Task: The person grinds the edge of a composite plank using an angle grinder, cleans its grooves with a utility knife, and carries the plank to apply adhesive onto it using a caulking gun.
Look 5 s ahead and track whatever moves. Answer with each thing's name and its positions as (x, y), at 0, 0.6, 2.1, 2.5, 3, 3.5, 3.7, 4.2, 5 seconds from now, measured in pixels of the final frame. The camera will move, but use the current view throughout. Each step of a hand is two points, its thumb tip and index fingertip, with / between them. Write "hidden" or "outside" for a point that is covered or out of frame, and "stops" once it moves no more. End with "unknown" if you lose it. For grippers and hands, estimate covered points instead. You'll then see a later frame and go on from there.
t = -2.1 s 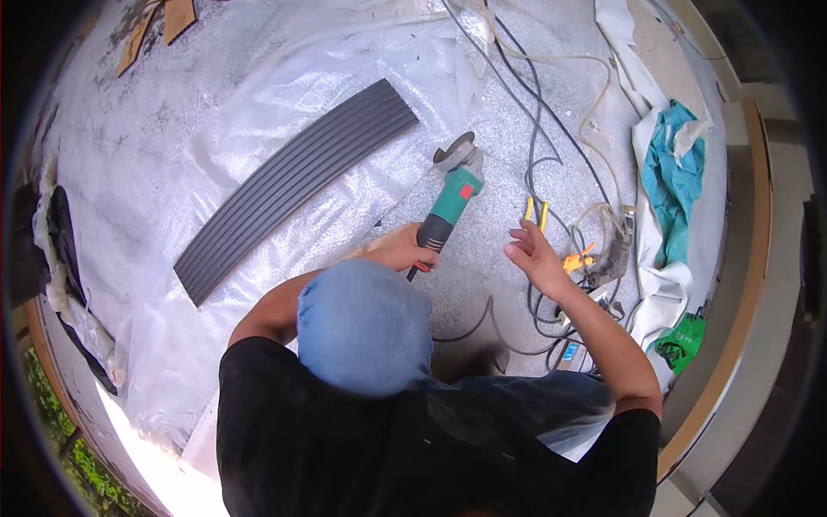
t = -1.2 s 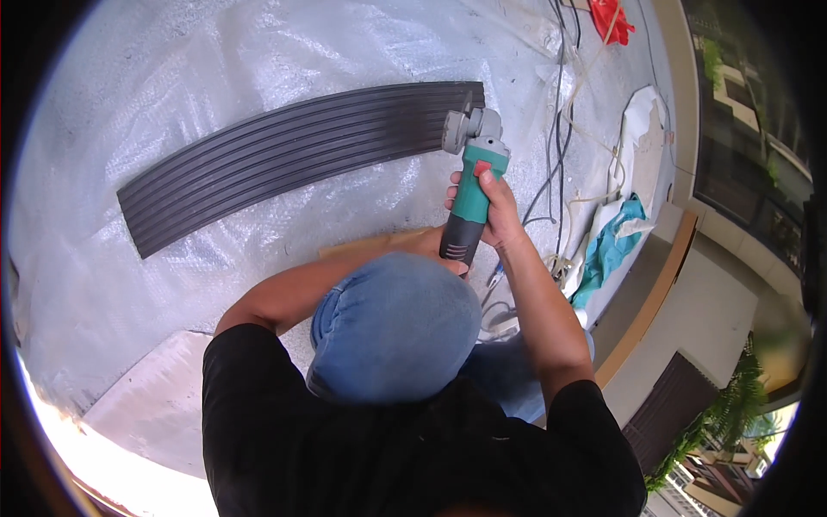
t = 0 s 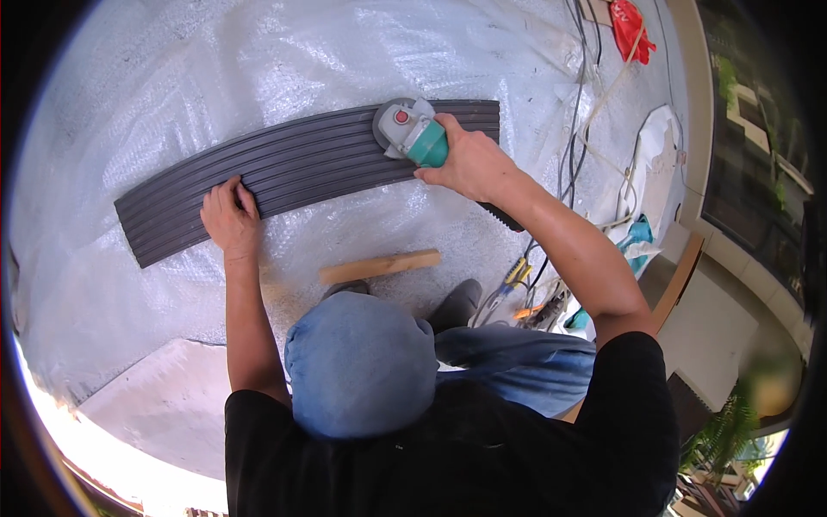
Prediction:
green angle grinder: (434, 150) (464, 153) (447, 145) (516, 133) (428, 138) (489, 140) (417, 163) (476, 162) (430, 187)
right hand: (425, 173)/(447, 120) (456, 176)/(478, 126) (443, 173)/(462, 120) (504, 151)/(525, 119) (430, 168)/(447, 120) (485, 164)/(507, 133) (423, 195)/(437, 147) (476, 187)/(495, 142) (434, 215)/(448, 168)

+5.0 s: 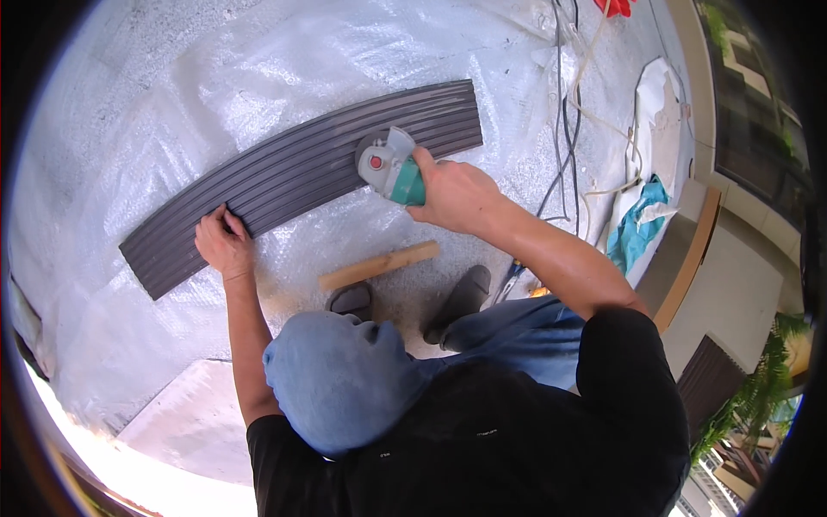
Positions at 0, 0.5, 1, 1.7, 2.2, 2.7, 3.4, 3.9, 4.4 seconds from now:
green angle grinder: (408, 182) (501, 148) (446, 158) (428, 183) (394, 211) (504, 163) (503, 171) (388, 196) (481, 151)
right hand: (417, 210)/(425, 160) (498, 171)/(518, 134) (450, 186)/(473, 157) (436, 213)/(453, 177) (406, 240)/(420, 198) (503, 185)/(527, 164) (500, 193)/(522, 171) (410, 225)/(420, 184) (483, 178)/(506, 144)

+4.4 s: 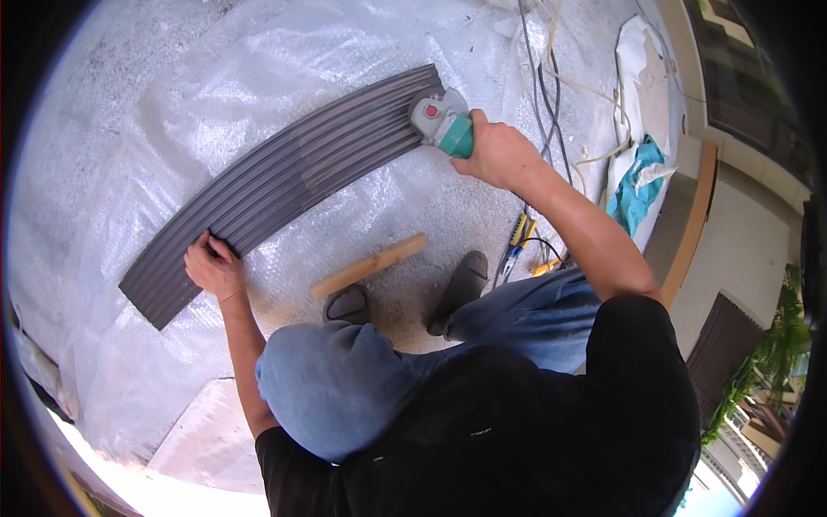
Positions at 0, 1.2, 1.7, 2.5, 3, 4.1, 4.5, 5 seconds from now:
green angle grinder: (454, 136) (491, 162) (502, 145) (482, 128) (466, 162) (416, 179) (412, 211) (386, 193)
dark grooved composite plank: (277, 180) (277, 180) (277, 180) (277, 180) (277, 180) (277, 180) (277, 180) (273, 163)
left hand: (212, 236)/(207, 231) (211, 233)/(207, 229) (212, 234)/(208, 231) (211, 233)/(207, 231) (212, 227)/(209, 223) (217, 227)/(214, 226) (215, 230)/(212, 228) (151, 277)/(137, 292)
right hand: (459, 163)/(480, 125) (469, 162)/(483, 145) (480, 144)/(494, 133) (457, 131)/(476, 120) (445, 166)/(460, 147) (390, 191)/(405, 171) (384, 223)/(399, 197) (362, 206)/(379, 184)

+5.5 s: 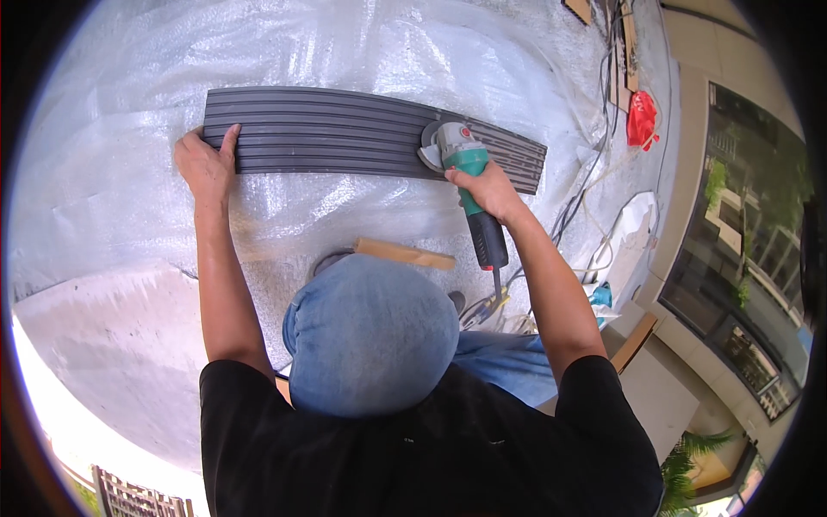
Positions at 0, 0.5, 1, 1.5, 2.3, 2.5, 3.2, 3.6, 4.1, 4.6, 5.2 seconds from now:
green angle grinder: (470, 184) (387, 158) (501, 154) (253, 114) (253, 106) (309, 101) (461, 134) (499, 148) (246, 114) (394, 121) (491, 158)
left hand: (234, 128)/(199, 130) (214, 134)/(202, 133) (202, 143)/(201, 136) (213, 175)/(210, 170) (214, 172)/(211, 170) (214, 173)/(210, 171) (209, 174)/(206, 173) (207, 176)/(205, 176) (211, 175)/(211, 168) (209, 176)/(210, 169) (201, 180)/(203, 173)
right hand: (450, 176)/(460, 182) (385, 186)/(418, 151) (483, 169)/(514, 147) (247, 144)/(280, 98) (248, 137)/(284, 89) (294, 133)/(339, 91) (446, 156)/(480, 131) (482, 164)/(514, 143) (248, 150)/(284, 98) (383, 149)/(422, 113) (479, 177)/(510, 153)

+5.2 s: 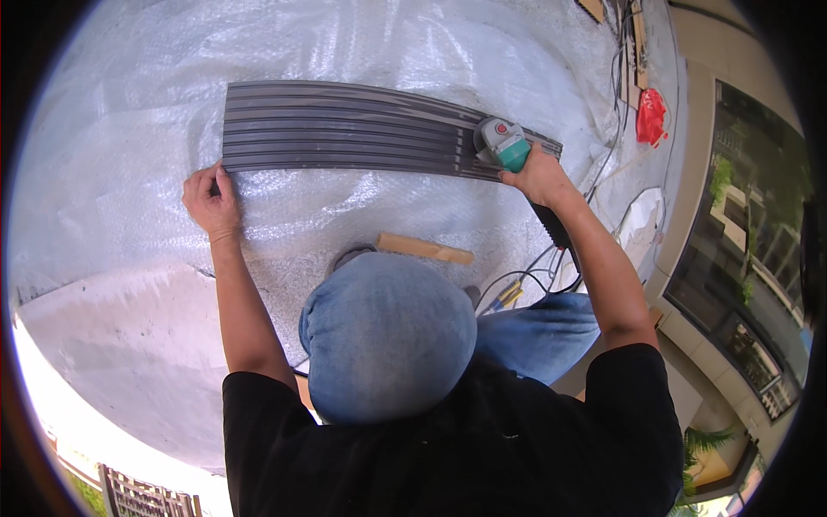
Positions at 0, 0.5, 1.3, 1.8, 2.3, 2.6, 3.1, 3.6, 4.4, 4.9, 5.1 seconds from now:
green angle grinder: (516, 158) (279, 111) (488, 151) (404, 137) (310, 137) (430, 153) (514, 172) (278, 144) (486, 179) (300, 142) (277, 147)
left hand: (222, 169)/(223, 162) (230, 164)/(232, 158) (224, 164)/(226, 159) (225, 180)/(232, 159) (224, 178)/(231, 158) (221, 179)/(229, 160) (216, 182)/(225, 162) (220, 180)/(230, 162) (217, 180)/(228, 165) (182, 201)/(188, 183) (185, 202)/(192, 188)
right hand: (504, 176)/(533, 154) (285, 145)/(317, 95) (479, 174)/(508, 145) (392, 165)/(428, 120) (314, 168)/(344, 114) (424, 180)/(454, 140) (507, 194)/(535, 169) (280, 178)/(312, 122) (476, 201)/(507, 172) (296, 174)/(331, 119) (273, 178)/(308, 124)

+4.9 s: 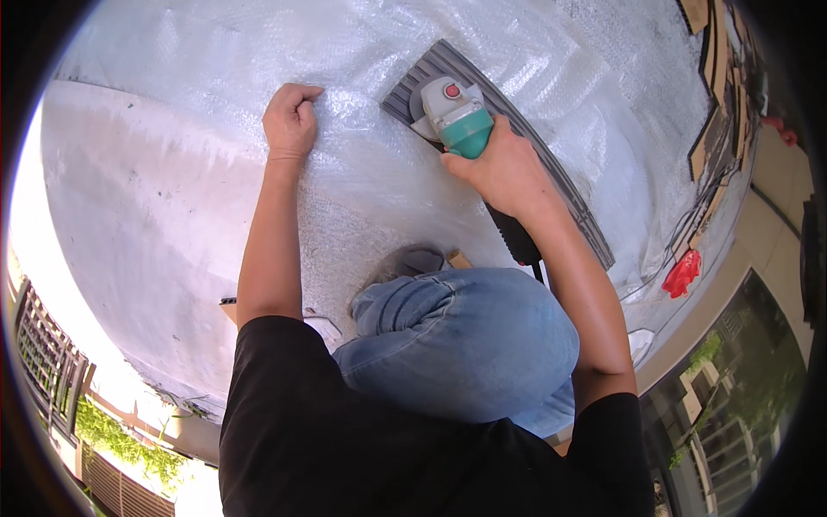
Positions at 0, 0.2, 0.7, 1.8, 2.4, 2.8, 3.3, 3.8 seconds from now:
green angle grinder: (469, 137) (448, 126) (453, 146) (443, 164) (518, 234) (478, 175) (516, 219) (554, 260)
right hand: (455, 162)/(500, 137) (432, 150)/(481, 126) (436, 169)/(483, 140) (427, 191)/(470, 161) (506, 255)/(541, 236) (468, 202)/(503, 174) (503, 242)/(537, 222) (540, 272)/(570, 259)

